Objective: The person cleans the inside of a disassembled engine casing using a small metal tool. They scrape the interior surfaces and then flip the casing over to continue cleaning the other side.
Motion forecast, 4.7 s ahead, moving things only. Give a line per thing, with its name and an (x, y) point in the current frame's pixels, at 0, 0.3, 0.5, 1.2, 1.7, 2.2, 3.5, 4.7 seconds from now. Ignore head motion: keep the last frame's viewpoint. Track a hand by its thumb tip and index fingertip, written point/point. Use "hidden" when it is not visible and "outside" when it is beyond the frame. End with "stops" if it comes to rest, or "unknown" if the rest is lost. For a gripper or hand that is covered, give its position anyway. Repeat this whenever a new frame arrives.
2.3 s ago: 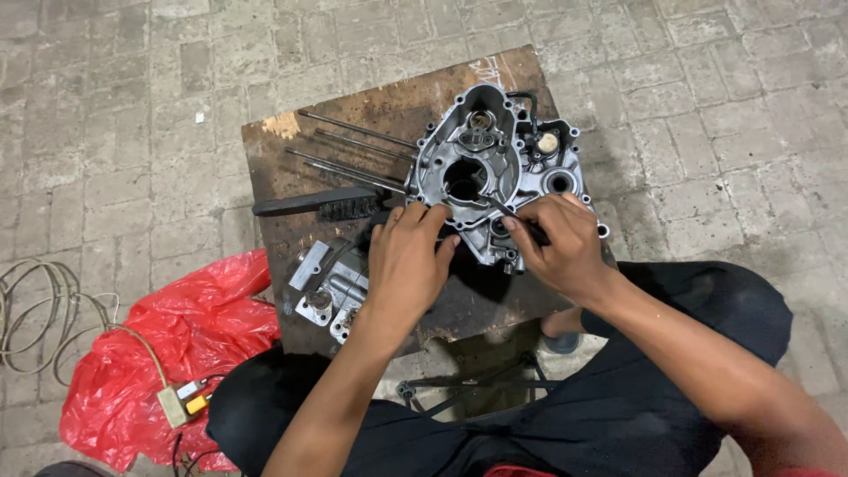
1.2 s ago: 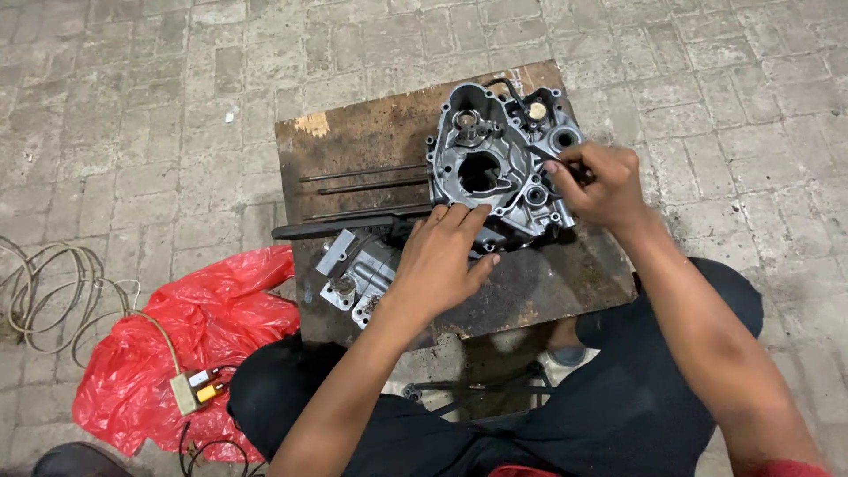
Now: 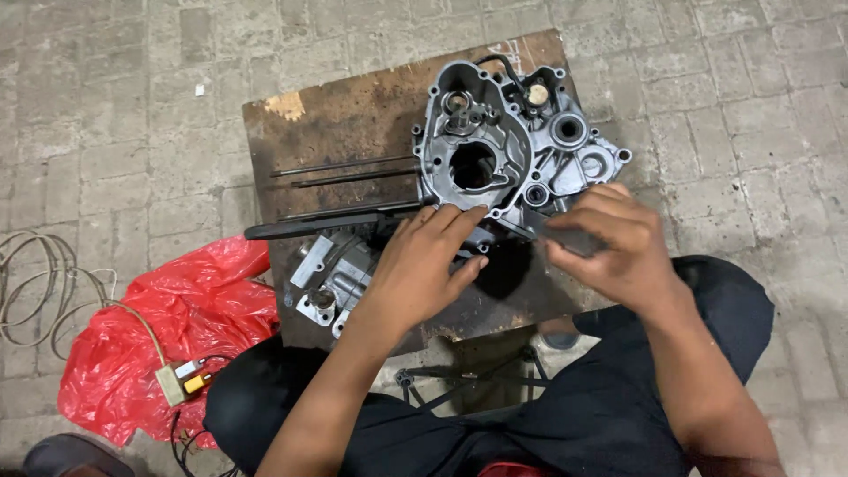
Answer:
small flat metal scraper blade: (562, 233) (547, 233) (540, 229) (541, 228) (547, 233) (537, 218) stops
right hand: (539, 237)/(547, 227) (527, 223)/(528, 220) (522, 220)/(527, 225) (529, 221)/(536, 225) (524, 226)/(530, 226) (528, 217)/(524, 200) (529, 222)/(520, 203) (526, 219)/(518, 216)

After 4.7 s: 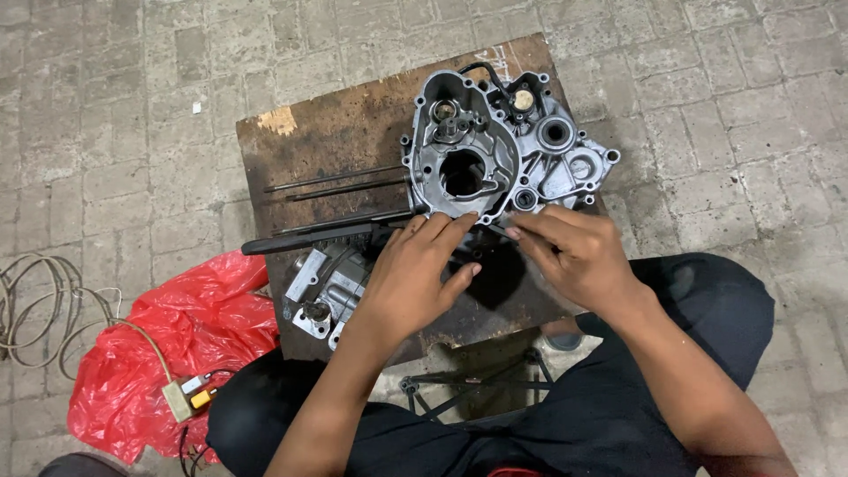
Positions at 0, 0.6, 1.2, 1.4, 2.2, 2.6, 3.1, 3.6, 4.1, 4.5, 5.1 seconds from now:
small flat metal scraper blade: (527, 229) (547, 240) (535, 222) (546, 222) (536, 224) (533, 229) (530, 205) (538, 207) (533, 225) stops
right hand: (517, 225)/(509, 223) (527, 233)/(522, 228) (522, 226)/(512, 207) (527, 224)/(518, 208) (521, 227)/(509, 209) (517, 231)/(506, 211) (532, 222)/(522, 203) (532, 221)/(514, 201) (522, 235)/(513, 226) stops

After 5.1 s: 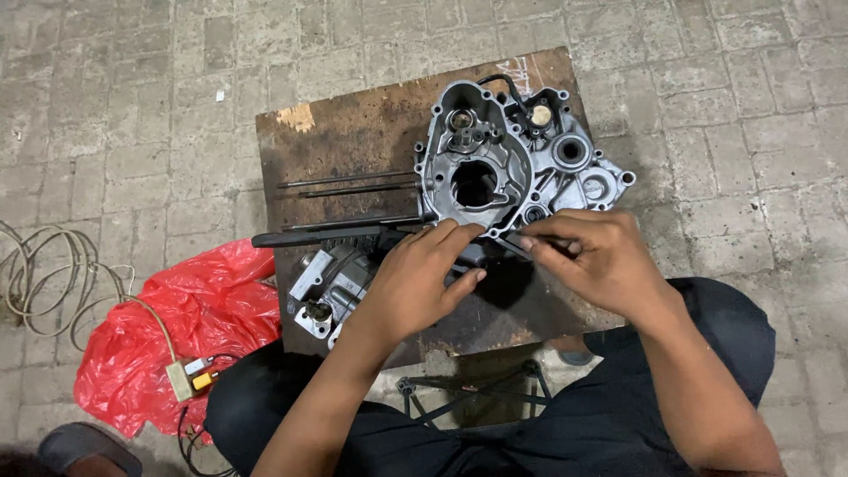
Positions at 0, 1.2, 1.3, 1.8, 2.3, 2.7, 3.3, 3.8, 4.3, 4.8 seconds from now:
small flat metal scraper blade: (542, 242) (546, 248) (546, 246) (539, 246) (544, 242) (541, 244) (552, 244) (574, 227) (590, 195) (584, 215)
right hand: (534, 246)/(524, 238) (534, 251)/(524, 243) (538, 247)/(527, 241) (529, 249)/(520, 245) (533, 246)/(526, 239) (530, 248)/(522, 243) (531, 247)/(527, 238) (557, 230)/(554, 223) (581, 200)/(581, 187) (566, 215)/(562, 210)

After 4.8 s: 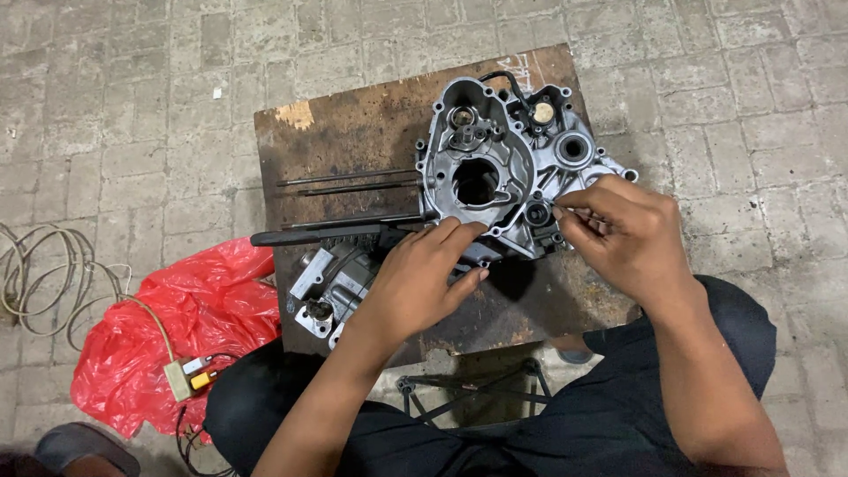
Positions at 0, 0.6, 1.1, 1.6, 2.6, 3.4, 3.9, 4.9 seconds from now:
small flat metal scraper blade: (583, 212) (561, 213) (559, 218) (553, 235) (537, 265) (576, 216) (585, 196) (575, 200)
left hand: (477, 272)/(483, 228) (476, 272)/(480, 229) (475, 272)/(477, 226) (476, 273)/(478, 227) (494, 270)/(492, 269) (492, 268)/(476, 273) (480, 254)/(469, 257) (484, 268)/(486, 232)
right hand: (565, 212)/(561, 207) (562, 209)/(545, 207) (571, 234)/(557, 214) (577, 250)/(544, 223) (534, 274)/(535, 269) (554, 216)/(558, 204) (571, 205)/(574, 200) (566, 209)/(559, 194)

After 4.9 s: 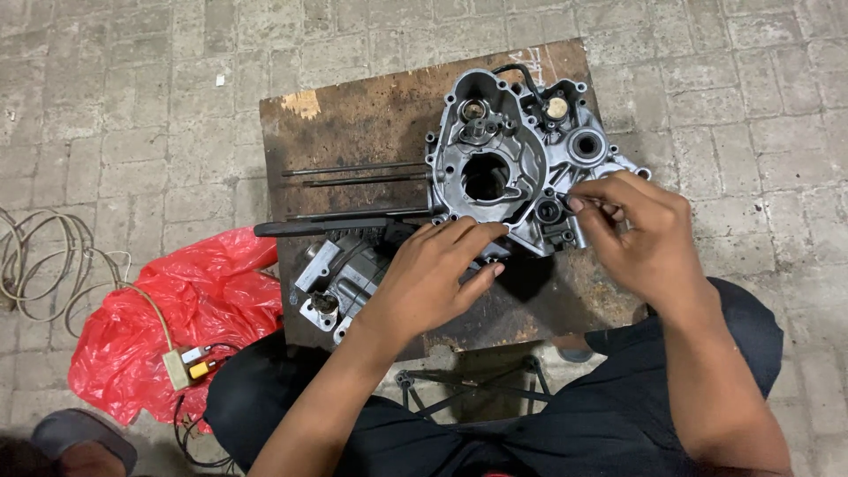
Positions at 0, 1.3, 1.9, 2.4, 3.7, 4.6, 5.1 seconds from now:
silver engine casing with long studs: (522, 160) (527, 160) (526, 160) (524, 164) (525, 167) (517, 178) (520, 153)
small flat metal scraper blade: (591, 200) (559, 237) (584, 260) (631, 183) (591, 191) (574, 195) (546, 199)
left hand: (495, 266)/(498, 230) (495, 269)/(494, 246) (502, 268)/(505, 261) (502, 269)/(486, 269) (483, 252)/(480, 225) (463, 236)/(461, 205) (443, 164)/(454, 136)
right hand: (580, 209)/(574, 194) (583, 248)/(556, 223) (563, 264)/(564, 250) (618, 188)/(630, 180) (578, 187)/(581, 186) (567, 195)/(563, 197) (549, 196)/(547, 196)

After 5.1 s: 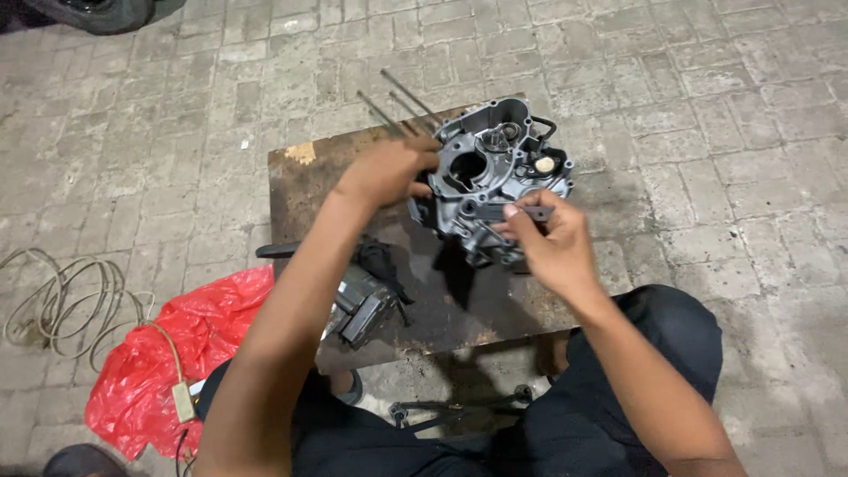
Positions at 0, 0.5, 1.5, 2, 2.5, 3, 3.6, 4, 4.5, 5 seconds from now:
silver engine casing with long studs: (496, 179) (494, 169) (459, 192) (466, 195) (470, 186) (462, 148) (470, 148) (482, 150) (481, 149) (472, 147)
small flat metal scraper blade: (511, 212) (618, 148) (543, 167) (515, 164) (538, 173) (527, 191) (527, 222) (510, 253) (502, 247) (494, 237)
left hand: (428, 190)/(437, 166) (527, 265)/(503, 175) (412, 183)/(385, 159) (436, 171)/(407, 159) (448, 158)/(433, 141) (466, 125)/(448, 70) (496, 172)/(495, 82) (478, 194)/(485, 118) (486, 182)/(480, 112) (485, 184)/(482, 111)
right hand: (513, 209)/(513, 210) (624, 140)/(622, 141) (534, 163)/(533, 169) (510, 162)/(512, 169) (532, 163)/(531, 168) (529, 188)/(524, 186) (528, 228)/(526, 226) (506, 254)/(507, 257) (513, 255)/(514, 258) (516, 270)/(498, 225)

